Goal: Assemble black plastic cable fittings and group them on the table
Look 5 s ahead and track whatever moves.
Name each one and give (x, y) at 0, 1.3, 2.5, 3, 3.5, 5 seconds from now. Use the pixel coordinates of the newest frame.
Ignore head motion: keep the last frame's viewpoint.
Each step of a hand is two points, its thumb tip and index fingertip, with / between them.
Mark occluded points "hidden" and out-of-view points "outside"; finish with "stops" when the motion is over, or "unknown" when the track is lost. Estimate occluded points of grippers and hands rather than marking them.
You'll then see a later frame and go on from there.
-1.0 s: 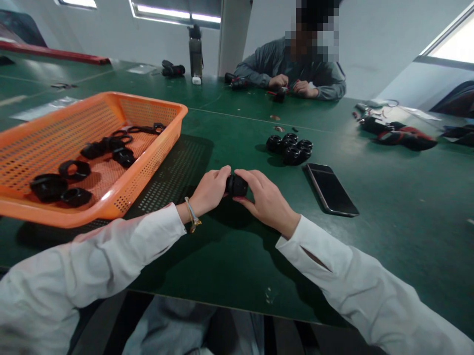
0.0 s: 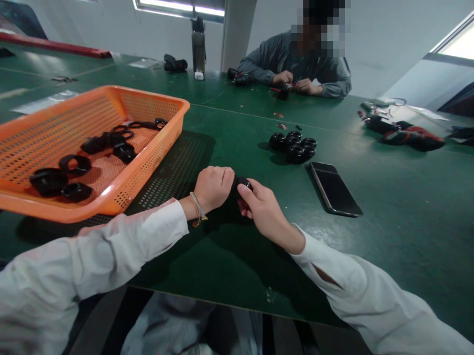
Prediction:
black plastic cable fitting: (241, 187) (238, 183) (242, 177) (279, 162) (280, 151) (280, 145)
left hand: (230, 170)/(230, 185) (226, 176)/(229, 179) (231, 163)/(235, 173) (235, 171)/(239, 173) (239, 177)/(241, 177) unknown
right hand: (237, 185)/(237, 193) (233, 190)/(233, 178) (241, 170)/(241, 173) (268, 163)/(275, 157) (281, 158)/(281, 153) (261, 167)/(256, 165)

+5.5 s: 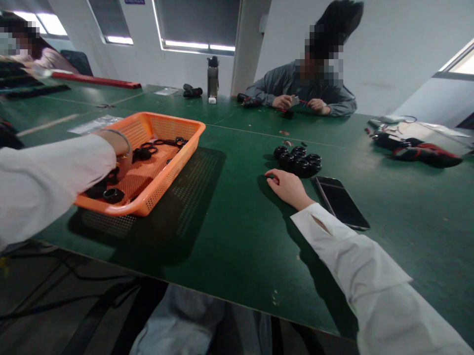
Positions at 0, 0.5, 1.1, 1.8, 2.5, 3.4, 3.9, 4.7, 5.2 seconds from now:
black plastic cap nut: hidden hidden (249, 181) (265, 186) (251, 193) stops
black threaded fitting body: hidden hidden (239, 183) (240, 195) (238, 194) (240, 191) stops
right hand: (269, 180)/(264, 177) (268, 180)/(264, 177) (257, 179)/(250, 174) (256, 185)/(255, 177) (251, 198)/(250, 183) (249, 204)/(248, 185) (249, 201)/(249, 188) (251, 203)/(247, 184) (251, 203)/(251, 186)

